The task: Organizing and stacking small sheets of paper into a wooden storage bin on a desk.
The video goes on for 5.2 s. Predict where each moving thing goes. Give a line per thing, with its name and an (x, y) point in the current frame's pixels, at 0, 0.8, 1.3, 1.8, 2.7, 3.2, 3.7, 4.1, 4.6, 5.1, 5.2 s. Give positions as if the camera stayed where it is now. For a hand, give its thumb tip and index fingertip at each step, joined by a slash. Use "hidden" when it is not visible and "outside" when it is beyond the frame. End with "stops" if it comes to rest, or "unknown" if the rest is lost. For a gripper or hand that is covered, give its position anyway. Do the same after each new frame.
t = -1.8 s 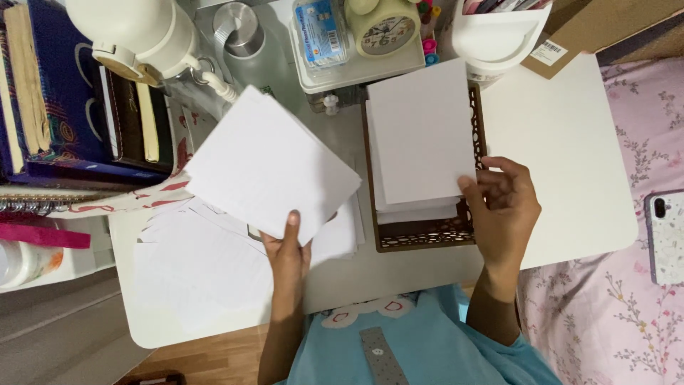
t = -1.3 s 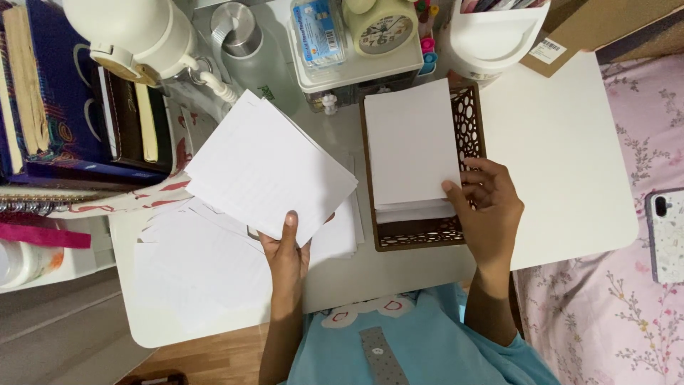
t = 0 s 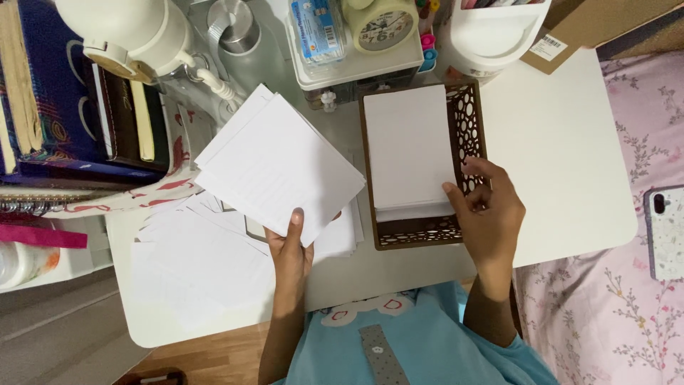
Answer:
stack of white paper sheets: (278, 165) (319, 159) (316, 159) (308, 159) (238, 174) (249, 173) (280, 164) (299, 153) (307, 150) (300, 151) (309, 152)
white paper sheet: (280, 170) (324, 165) (321, 166) (312, 167) (418, 151) (405, 150) stops
white paper sheet: hidden hidden hidden hidden (239, 179) (250, 177) (283, 170) (304, 161) (314, 156) (306, 155) (315, 158)
left hand: (298, 214)/(283, 194) (332, 212)/(320, 187) (331, 213)/(321, 194) (323, 214)/(310, 191) (234, 225)/(240, 204) (250, 223)/(247, 195) (286, 217)/(280, 192) (301, 208)/(292, 182) (312, 204)/(301, 175) (309, 207)/(299, 181) (315, 208)/(306, 182)
right hand: (446, 186)/(467, 162) (400, 206)/(413, 179) (399, 203)/(413, 178) (394, 203)/(405, 179) (446, 176)/(469, 153) (431, 172)/(450, 151) (406, 194)/(415, 177) (398, 205)/(403, 185) (408, 217)/(409, 186) (388, 230)/(391, 198) (387, 230)/(398, 195)

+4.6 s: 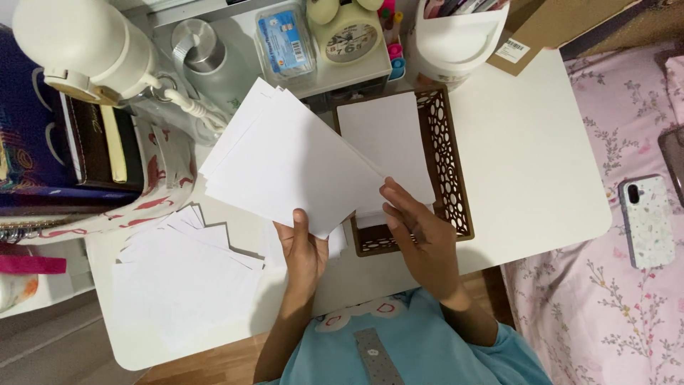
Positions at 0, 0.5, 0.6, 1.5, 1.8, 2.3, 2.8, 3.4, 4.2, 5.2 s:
stack of white paper sheets: (289, 159) (282, 160) (292, 161) (254, 177) (262, 174) (280, 167) (287, 163) (260, 164) (252, 164) (274, 162)
white paper sheet: (295, 165) (287, 165) (296, 167) (384, 154) (383, 155) (383, 155) (383, 155) hidden hidden hidden
white paper sheet: hidden hidden hidden (258, 182) (265, 180) (285, 173) (289, 169) (390, 138) (384, 152) (384, 152)
white paper sheet with ink-smudged corner: hidden hidden hidden hidden hidden hidden hidden (262, 168) (255, 170) (314, 191)
left hand: (297, 213)/(285, 185) (293, 215)/(283, 191) (300, 217)/(291, 191) (262, 228)/(247, 203) (268, 224)/(257, 197) (287, 222)/(274, 195) (292, 215)/(280, 189) (273, 213)/(258, 194) (266, 213)/(258, 195) (296, 219)/(291, 203)
right hand: (391, 220)/(390, 190) (372, 234)/(372, 202) (370, 234)/(379, 198) (408, 172)/(427, 142) (407, 173)/(426, 144) (371, 203)/(375, 183) (378, 205)/(380, 182) (426, 185)/(442, 166) (419, 187)/(437, 166) (373, 210)/(374, 198)

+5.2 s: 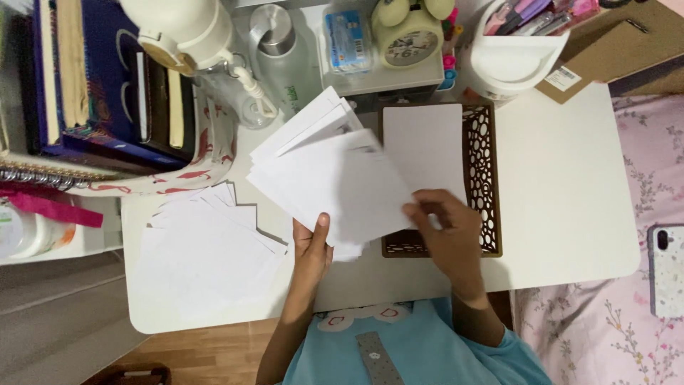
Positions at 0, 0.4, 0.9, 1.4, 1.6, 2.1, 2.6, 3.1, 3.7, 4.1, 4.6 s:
stack of white paper sheets: (310, 155) (276, 165) (283, 166) (300, 163) (316, 157) (334, 152) (299, 152) (280, 150) (328, 156) (341, 155) (287, 154)
white paper sheet with ink-smudged corner: (347, 187) (424, 152) (424, 156) (424, 158) (424, 158) (424, 158) hidden hidden hidden hidden hidden
white paper sheet with ink-smudged corner: hidden (276, 172) (283, 172) (301, 170) (318, 167) (341, 164) (412, 148) (427, 153) (425, 155) (425, 155) hidden
white paper sheet: hidden hidden hidden hidden hidden hidden (299, 156) (280, 156) (328, 165) (343, 171) (433, 146)
left hand: (324, 213)/(320, 197) (284, 214)/(273, 193) (291, 214)/(279, 191) (297, 213)/(295, 191) (310, 208)/(305, 186) (329, 205)/(325, 183) (305, 204)/(310, 198) (283, 203)/(273, 178) (322, 206)/(315, 181) (335, 209)/(329, 184) (292, 204)/(279, 181)
right hand: (404, 213)/(407, 202) (458, 186)/(476, 168) (456, 189)/(473, 171) (461, 194)/(485, 173) (431, 203)/(443, 183) (414, 204)/(424, 183) (450, 198)/(465, 184) (462, 197)/(484, 178) (415, 207)/(425, 186) (408, 208)/(416, 185) (472, 194)/(481, 188)

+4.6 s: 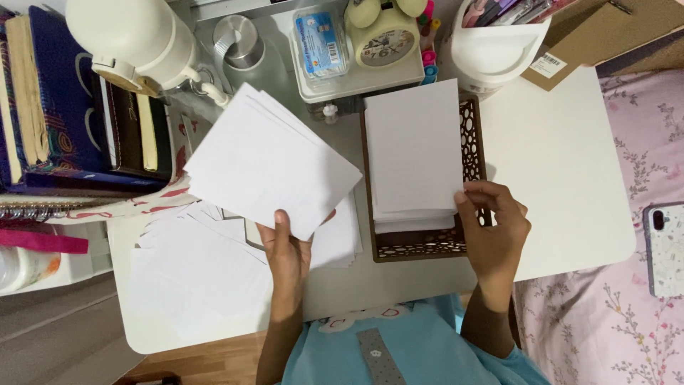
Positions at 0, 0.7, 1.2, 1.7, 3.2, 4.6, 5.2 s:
stack of white paper sheets: (271, 161) (282, 160) (317, 163) (320, 161) (314, 161) (314, 162) (284, 163)
white paper sheet: (273, 168) (283, 169) (318, 171) (322, 169) (408, 154) (408, 154) hidden
white paper sheet: hidden hidden hidden hidden (315, 167) (320, 173) (414, 146)
left hand: (278, 212)/(265, 189) (288, 213)/(279, 189) (317, 216)/(306, 190) (321, 215)/(315, 193) (316, 214)/(303, 186) (320, 216)/(313, 195) (295, 217)/(281, 193)
right hand: (457, 193)/(467, 187) (448, 198)/(461, 185) (397, 210)/(402, 185) (394, 210)/(399, 187) (423, 206)/(429, 193) (395, 212)/(406, 193) (460, 189)/(475, 179)

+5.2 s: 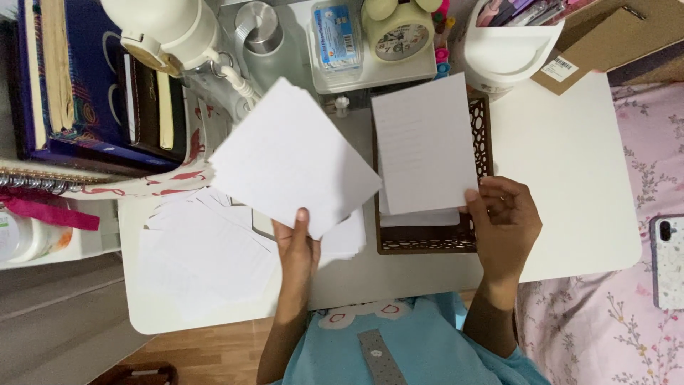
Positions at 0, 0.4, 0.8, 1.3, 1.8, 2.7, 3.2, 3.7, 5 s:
stack of white paper sheets: (293, 158) (277, 156) (311, 157) (333, 160) (330, 157) (306, 157) (331, 159) (310, 158) (336, 160)
white paper sheet: (294, 163) (279, 160) (312, 162) (335, 165) (344, 169) (419, 153) (419, 153) hidden hidden
white paper sheet: hidden hidden hidden hidden hidden (307, 162) (333, 164) (389, 163) (421, 152)
left hand: (301, 212)/(288, 187) (288, 210)/(271, 186) (317, 208)/(304, 185) (335, 215)/(325, 186) (335, 216)/(328, 192) (314, 209)/(302, 183) (334, 213)/(321, 183) (330, 213)/(322, 190) (339, 211)/(328, 188)
right hand: (468, 191)/(483, 181) (454, 194)/(468, 179) (470, 193)/(489, 178) (408, 214)/(420, 192) (422, 205)/(436, 186) (456, 196)/(469, 186) (412, 208)/(420, 188) (438, 201)/(449, 186) (406, 212)/(417, 186)

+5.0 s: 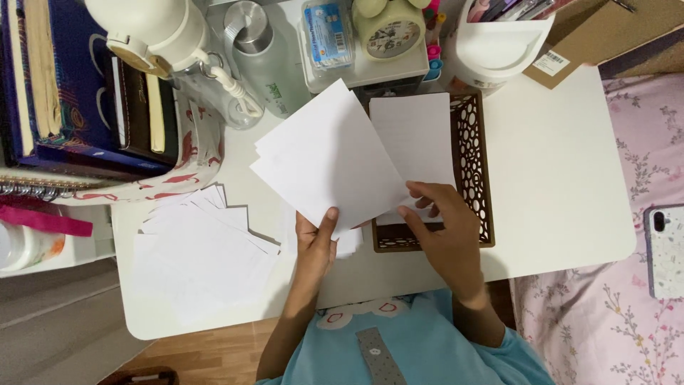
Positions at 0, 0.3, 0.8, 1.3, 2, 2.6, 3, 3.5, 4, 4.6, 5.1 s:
stack of white paper sheets: (328, 159) (333, 157) (274, 155) (273, 159) (278, 160) (281, 161) (282, 162) (298, 163) (327, 163) (315, 167) (305, 168)
white paper sheet: (329, 164) (341, 163) (414, 150) (411, 151) (414, 158) stops
white paper sheet: hidden hidden (275, 159) (274, 162) (279, 162) (282, 164) (283, 165) (300, 166) (329, 165) (342, 173) (340, 178)
left hand: (333, 210)/(322, 188) (340, 213)/(336, 195) (290, 206)/(268, 179) (289, 208)/(271, 184) (293, 207)/(279, 185) (295, 208)/(279, 185) (296, 209)/(280, 186) (306, 213)/(297, 189) (336, 215)/(325, 193) (319, 216)/(334, 196) (328, 222)/(339, 206)
right hand: (399, 209)/(409, 183) (399, 212)/(414, 190) (448, 191)/(469, 175) (441, 184)/(460, 169) (376, 152)/(387, 97) (375, 153)/(386, 105) (380, 156)/(379, 112) (385, 146)/(385, 101) (383, 211)/(391, 163) (385, 205)/(413, 158) (386, 204)/(409, 164)

